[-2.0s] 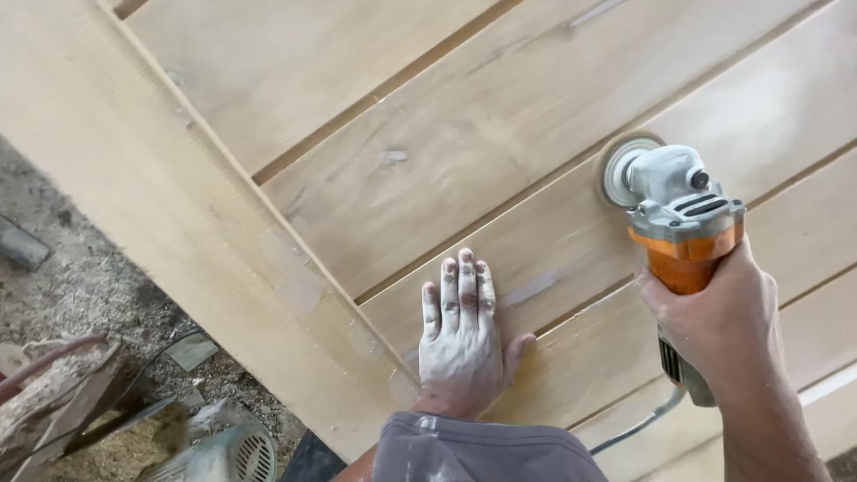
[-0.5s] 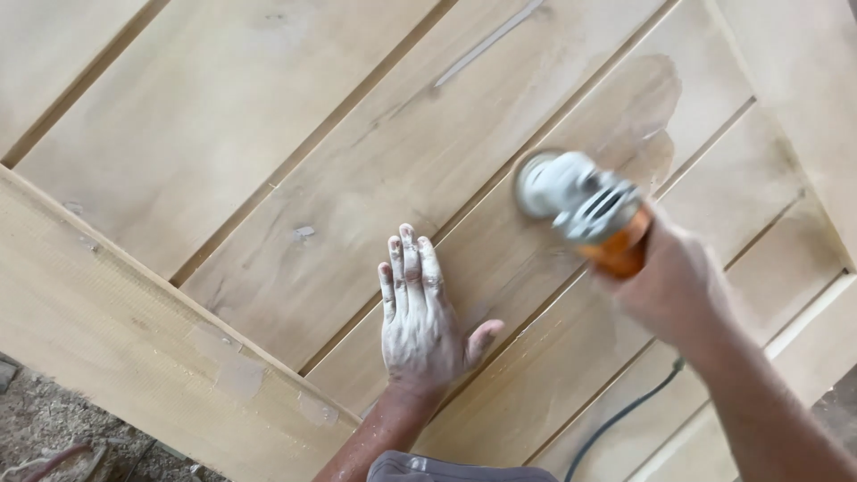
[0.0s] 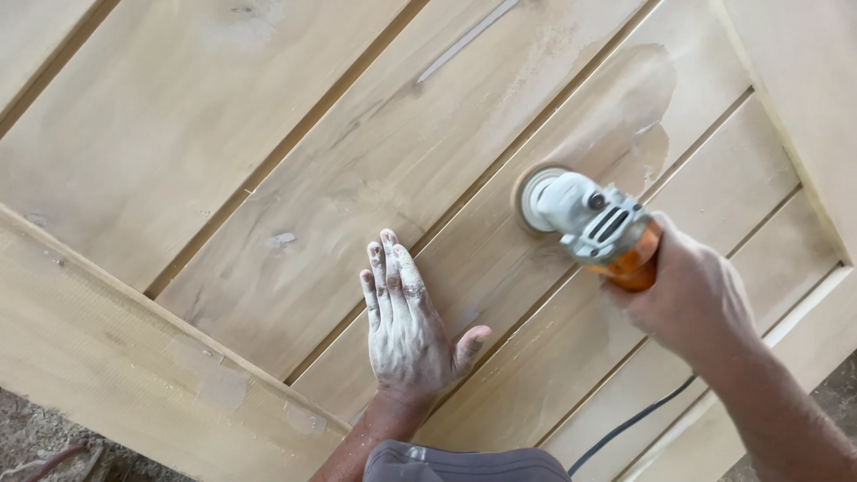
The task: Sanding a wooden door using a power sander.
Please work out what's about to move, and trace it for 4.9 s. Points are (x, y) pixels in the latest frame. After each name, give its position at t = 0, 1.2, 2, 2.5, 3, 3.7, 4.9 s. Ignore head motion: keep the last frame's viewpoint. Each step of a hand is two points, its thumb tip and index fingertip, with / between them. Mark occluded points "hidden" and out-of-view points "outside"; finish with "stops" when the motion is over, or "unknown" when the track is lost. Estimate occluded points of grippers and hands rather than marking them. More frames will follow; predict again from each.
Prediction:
orange and gray corded power sander: (612, 238) (599, 244) (672, 226) (732, 164) (566, 282) (763, 260) (804, 260)
left hand: (490, 327)/(399, 248) (495, 314)/(405, 237) (495, 315)/(408, 232) (498, 303)/(408, 228) (476, 308)/(382, 225) (524, 319)/(411, 272) (509, 297)/(412, 266)
right hand: (599, 286)/(631, 241) (590, 295)/(620, 245) (655, 272)/(689, 217) (695, 211)/(730, 173) (566, 328)/(581, 263) (739, 310)/(783, 260) (778, 312)/(809, 260)

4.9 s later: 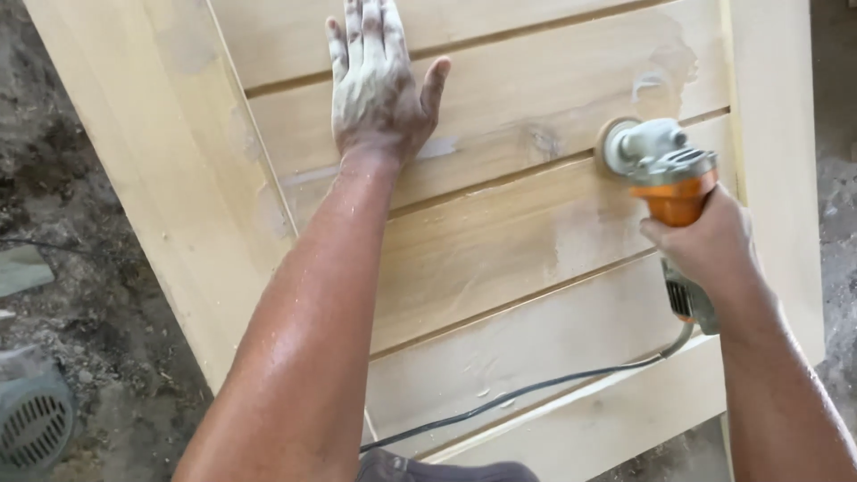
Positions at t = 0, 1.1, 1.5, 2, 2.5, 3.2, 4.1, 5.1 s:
orange and gray corded power sander: (674, 182) (681, 162) (701, 130) (713, 142) (703, 145) (728, 124) (756, 89) (771, 27)
left hand: (448, 52)/outside (390, 38)/(299, 3) (398, 33)/outside (401, 28)/outside (403, 13)/outside (402, 13)/outside (422, 13)/outside (419, 37)/outside
right hand: (645, 225)/(677, 192) (677, 207)/(704, 164) (692, 175)/(725, 132) (699, 181)/(731, 144) (702, 186)/(722, 146) (711, 170)/(746, 132) (727, 133)/(770, 105) (749, 77)/(780, 53)

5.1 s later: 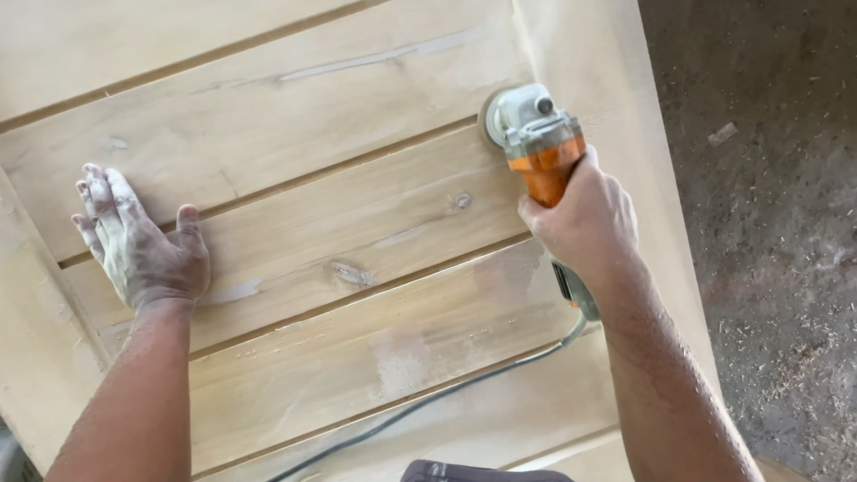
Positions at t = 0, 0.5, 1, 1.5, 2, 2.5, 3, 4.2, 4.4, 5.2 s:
orange and gray corded power sander: (545, 151) (573, 252) (506, 198) (405, 221) (554, 211) (348, 271) (190, 340) (205, 449) (221, 443) (303, 422)
left hand: (192, 197)/(105, 168) (192, 195)/(98, 166) (192, 192)/(98, 163) (194, 194)/(102, 164) (187, 195)/(92, 165) (151, 189)/(84, 160) (152, 405)/(177, 390) outside/(248, 449) (187, 481)/(265, 441) (267, 464)/(339, 413)
right hand: (524, 203)/(566, 171) (549, 298)/(596, 265) (491, 251)/(532, 208) (425, 269)/(450, 223) (521, 256)/(568, 232) (342, 326)/(380, 277) (180, 396)/(225, 340) outside/(234, 440) outside/(247, 448) (304, 469)/(331, 429)

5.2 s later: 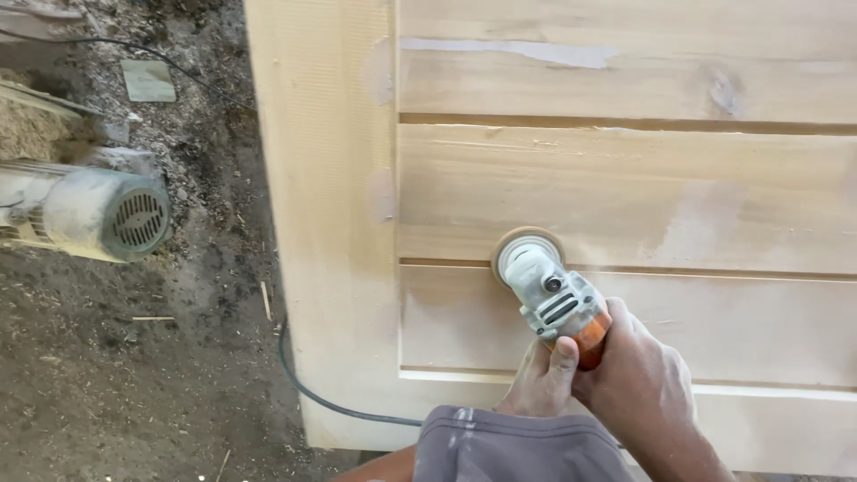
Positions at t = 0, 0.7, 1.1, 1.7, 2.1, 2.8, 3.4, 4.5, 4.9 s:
orange and gray corded power sander: (564, 309) (720, 305) (844, 300) (479, 259) (501, 262) (736, 268) (547, 241) (771, 249) (654, 245)
left hand: (562, 342)/(594, 312) (750, 337)/(742, 312) outside (483, 289)/(517, 265) (500, 292)/(533, 267) (779, 287)/(757, 275) (552, 266)/(574, 252) (819, 266)/(799, 254) (688, 265)/(685, 260)
right hand: (554, 356)/(594, 326) (706, 348)/(746, 317) (799, 336)/(839, 312) (491, 318)/(521, 256) (509, 314)/(537, 259) (709, 312)/(755, 300) (534, 307)/(580, 260) (722, 294)/(784, 277) (625, 303)/(676, 277)

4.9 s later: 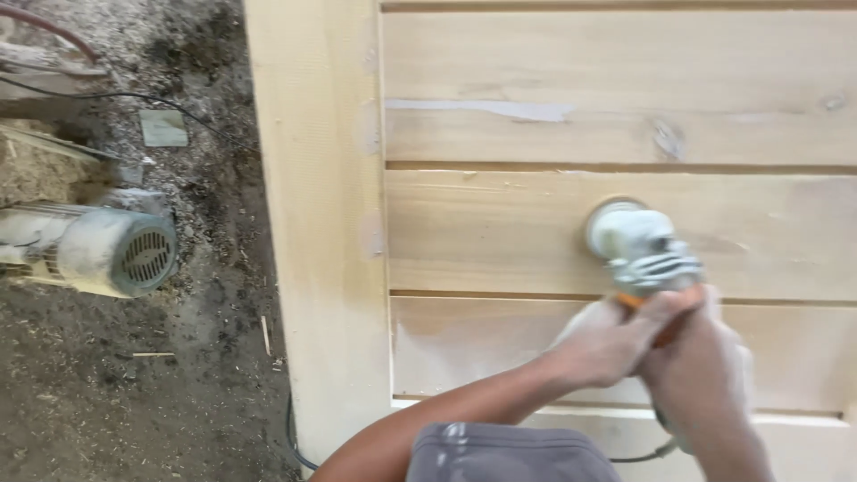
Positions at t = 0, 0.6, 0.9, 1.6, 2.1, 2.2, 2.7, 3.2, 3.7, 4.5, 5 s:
orange and gray corded power sander: (653, 272) (446, 240) (524, 238) (708, 241) (829, 280) (839, 284) outside outside outside outside (829, 345)
left hand: (682, 292)/(683, 287) (438, 263)/(482, 250) (528, 264)/(557, 253) (744, 263)/(725, 251) outside/(836, 301) outside/(850, 310) outside outside/(836, 285) outside outside/(849, 327) outside/(810, 373)
right hand: (627, 326)/(676, 302) (456, 298)/(493, 257) (531, 299)/(571, 261) (701, 307)/(753, 272) (791, 341)/(855, 321) (799, 347)/outside (836, 353)/outside (827, 340)/outside (846, 348)/outside (812, 365)/outside (803, 396)/(839, 379)

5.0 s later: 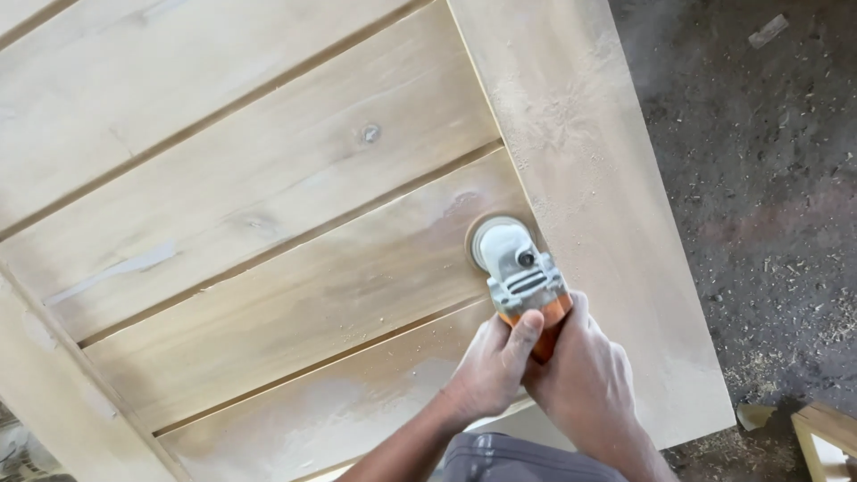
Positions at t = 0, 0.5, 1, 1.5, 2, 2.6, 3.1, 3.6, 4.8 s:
orange and gray corded power sander: (525, 288) (537, 296) (519, 293) (488, 270) (511, 266) (498, 265) (473, 235) (456, 250) (362, 284)
left hand: (535, 309)/(549, 315) (542, 323)/(550, 324) (529, 316)/(543, 325) (495, 298)/(520, 290) (512, 281)/(536, 284) (497, 286)/(527, 282) (481, 265)/(508, 260) (459, 267)/(497, 250) (345, 312)/(397, 273)
right hand: (518, 350)/(558, 314) (516, 358)/(562, 327) (515, 353)/(551, 319) (487, 334)/(522, 299) (494, 325)/(539, 289) (484, 326)/(529, 293) (470, 301)/(513, 262) (472, 301)/(502, 257) (381, 326)/(401, 288)

